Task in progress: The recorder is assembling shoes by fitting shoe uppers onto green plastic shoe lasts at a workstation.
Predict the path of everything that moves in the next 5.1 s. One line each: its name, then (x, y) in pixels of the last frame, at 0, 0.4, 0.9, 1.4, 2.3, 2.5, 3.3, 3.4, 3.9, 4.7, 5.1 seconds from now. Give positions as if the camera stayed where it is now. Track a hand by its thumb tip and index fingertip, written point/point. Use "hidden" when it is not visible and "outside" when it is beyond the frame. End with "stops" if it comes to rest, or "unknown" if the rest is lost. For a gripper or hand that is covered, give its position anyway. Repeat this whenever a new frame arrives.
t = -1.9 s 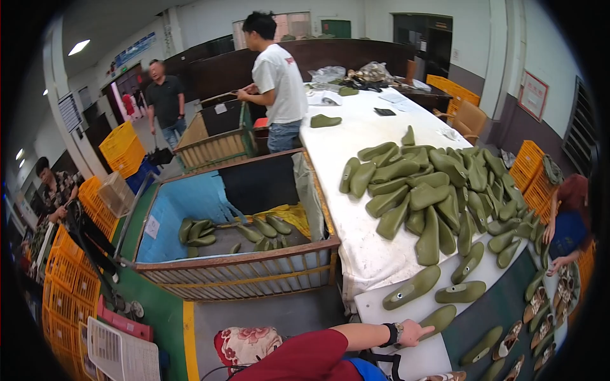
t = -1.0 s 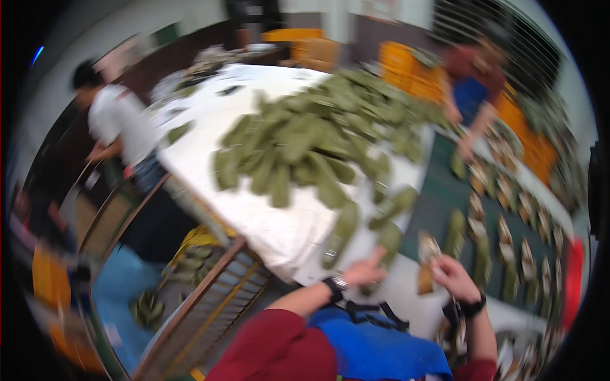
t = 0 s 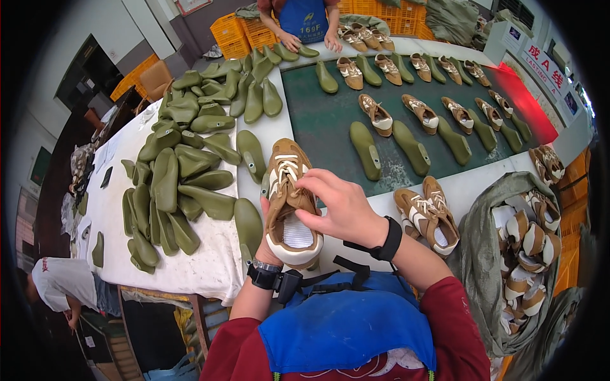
brown and white shoe upper: (291, 202) (280, 186) (323, 139) (337, 122) stops
green plastic shoe last: (304, 240) (301, 250) (301, 250) (301, 250) (325, 226) (339, 220) (342, 227) (343, 227) (336, 231) (345, 216) (349, 205)
green plastic shoe last: (249, 229) (249, 229) (249, 229) (249, 229) (288, 244) (306, 230) stops
green plastic shoe last: (278, 171) (278, 171) (278, 171) (278, 171) (278, 171) (278, 171) (279, 221) (279, 226) stops
green plastic shoe last: (252, 155) (252, 155) (252, 155) (252, 155) (252, 155) (252, 155) (252, 155) (252, 155) (247, 165) (257, 224) (258, 222)
left hand: (257, 196)/(299, 182) (261, 189)/(289, 185) (286, 236)/(283, 230) (295, 244)/(290, 234) (301, 268)/(287, 245) (317, 247)/(306, 226) (291, 246)/(284, 222) (281, 219)/(270, 197) (252, 181)/(245, 163) (297, 237)/(277, 224) (299, 237)/(280, 221)
right hand: (302, 216)/(300, 187) (304, 228)/(302, 213) (334, 156)/(332, 154) (330, 158)/(327, 152) (317, 258)/(317, 251) (324, 251)/(327, 243) (323, 253)/(327, 246) (324, 253)/(327, 246) (321, 255)/(324, 248) (325, 248)/(329, 238) (328, 244)/(331, 241)

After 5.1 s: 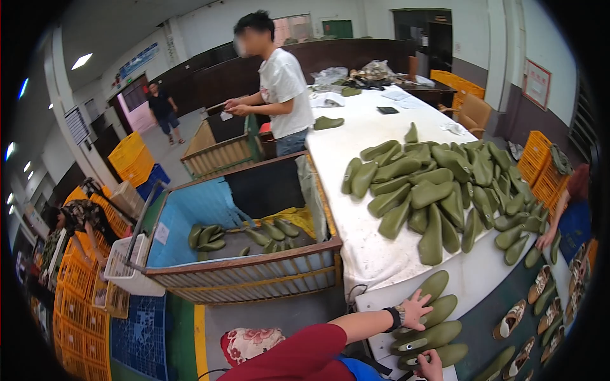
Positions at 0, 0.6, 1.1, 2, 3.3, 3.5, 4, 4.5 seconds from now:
green plastic shoe last: (440, 357) (443, 357) (443, 345) hidden (477, 326) (480, 325) (484, 333) (484, 333)
left hand: (420, 329)/(430, 307) (420, 329)/(434, 309) (418, 305)/(432, 289) (436, 357)/(456, 354) (408, 325)/(421, 315) (407, 325)/(419, 315) (409, 320)/(421, 311) (411, 318)/(424, 309)
right hand: (420, 355)/(422, 356) (421, 355)/(423, 358) (417, 339)/(417, 338) (422, 359)/(425, 362) (465, 331)/(465, 328) (468, 331)/(467, 328) outside/(454, 379) outside

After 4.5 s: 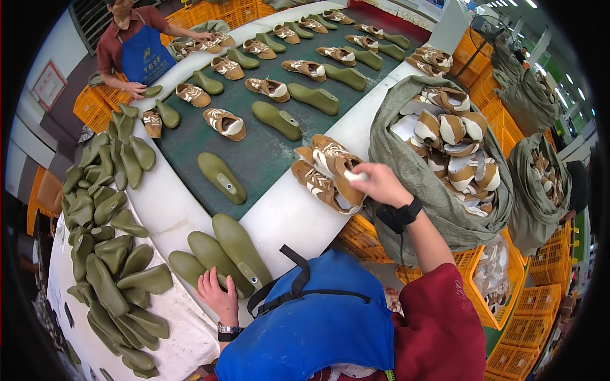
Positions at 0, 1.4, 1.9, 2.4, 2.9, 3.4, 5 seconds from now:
green plastic shoe last: (241, 251) (241, 251) (234, 249) (248, 239) (249, 232) (249, 222) (246, 218)
green plastic shoe last: (193, 273) (193, 273) (195, 279) (204, 262) (204, 262) (204, 262) hidden
brown and white shoe upper: (338, 169) (193, 144) stops
left hand: (228, 279)/(213, 270) (242, 284)/(226, 276) (218, 279)/(198, 278) (176, 266)/(164, 271) (157, 271)/(149, 287) (206, 286)/(191, 280) (257, 243)/(241, 224)
right hand: (354, 185)/(354, 174) (199, 188)/(189, 179) (247, 255)/(235, 240) (251, 262)/(244, 239) (253, 269)/(247, 245) (246, 263)/(226, 246) (242, 266)/(224, 253)

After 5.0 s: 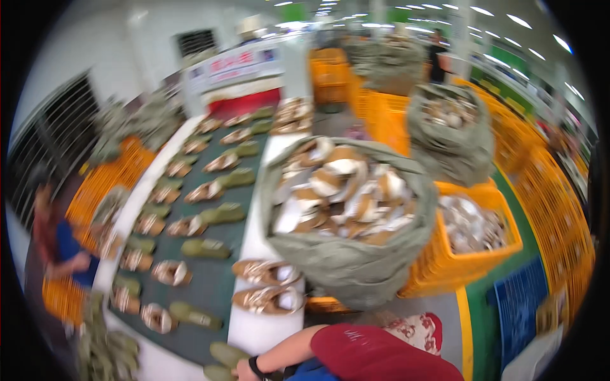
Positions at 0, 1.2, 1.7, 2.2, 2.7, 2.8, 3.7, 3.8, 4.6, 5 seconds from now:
green plastic shoe last: (230, 355) (244, 361) (240, 362) (240, 359) (240, 360) (241, 360) (191, 350) (189, 351) (187, 345) (187, 345)
brown and white shoe upper: (269, 301) (269, 301) (269, 301) (269, 301) (269, 301) (269, 301) (269, 301) (269, 301) (256, 303) (259, 327)
left hand: (250, 368)/(228, 362) outside outside outside outside outside outside outside outside outside/(254, 376)
right hand: outside (262, 369)/(238, 371) (259, 376)/(238, 378) (261, 379)/outside (261, 379)/outside (262, 378)/(241, 380) (206, 360)/(190, 352) (209, 360)/(192, 352) (285, 324)/(282, 317) (291, 338)/(286, 333)

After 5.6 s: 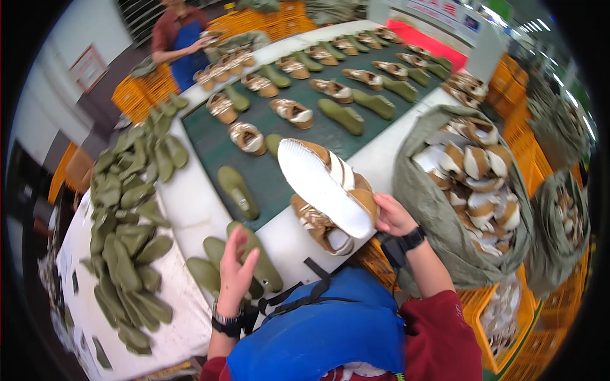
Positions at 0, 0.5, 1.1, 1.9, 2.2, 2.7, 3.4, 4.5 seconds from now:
green plastic shoe last: (238, 191) (238, 191) (238, 191) (238, 191) (238, 191) (238, 191) (238, 191) (257, 181)
green plastic shoe last: hidden hidden hidden outside outside (168, 353) (194, 302) (179, 284)
brown and white shoe upper: (327, 188) (279, 244) (233, 245) (209, 282) (228, 259) (245, 239) (244, 218) (222, 161)
left hand: (256, 253)/(239, 228) (212, 220)/(222, 221) (226, 258)/(247, 239) (208, 299)/(204, 282) (226, 291)/(201, 295) (180, 333)/(170, 329) (199, 288)/(186, 285) (235, 296)/(215, 292)
right hand: (375, 194)/(361, 200) (333, 238)/(316, 242) (266, 284)/(255, 272) (249, 318)/(237, 309) (255, 287)/(246, 275) (265, 265)/(258, 253) (260, 242)/(253, 231) (245, 185)/(237, 172)

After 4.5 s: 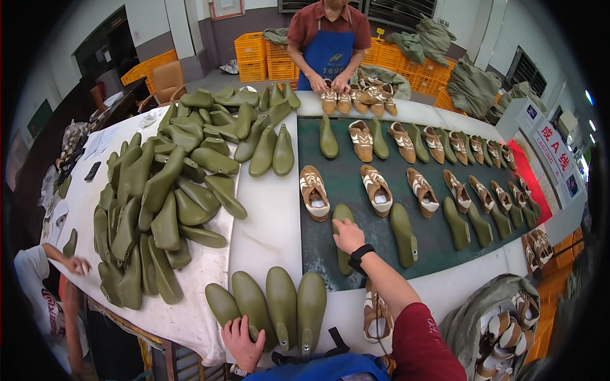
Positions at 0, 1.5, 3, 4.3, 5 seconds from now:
green plastic shoe last: (311, 311) (306, 309) (326, 308) stops
green plastic shoe last: (226, 311) (224, 331) (284, 338) stops
brown and white shoe upper: hidden hidden (528, 342) (446, 348) (446, 348)
left hand: (262, 333)/(245, 319) (244, 319)/(223, 307) (284, 322)/(274, 304) (274, 321)/(266, 303) (272, 320)/(264, 302)
right hand: (335, 237)/(336, 220) (294, 322)/(299, 299) (522, 337)/(535, 336) (423, 345)/(429, 338) (529, 326)/(546, 317)

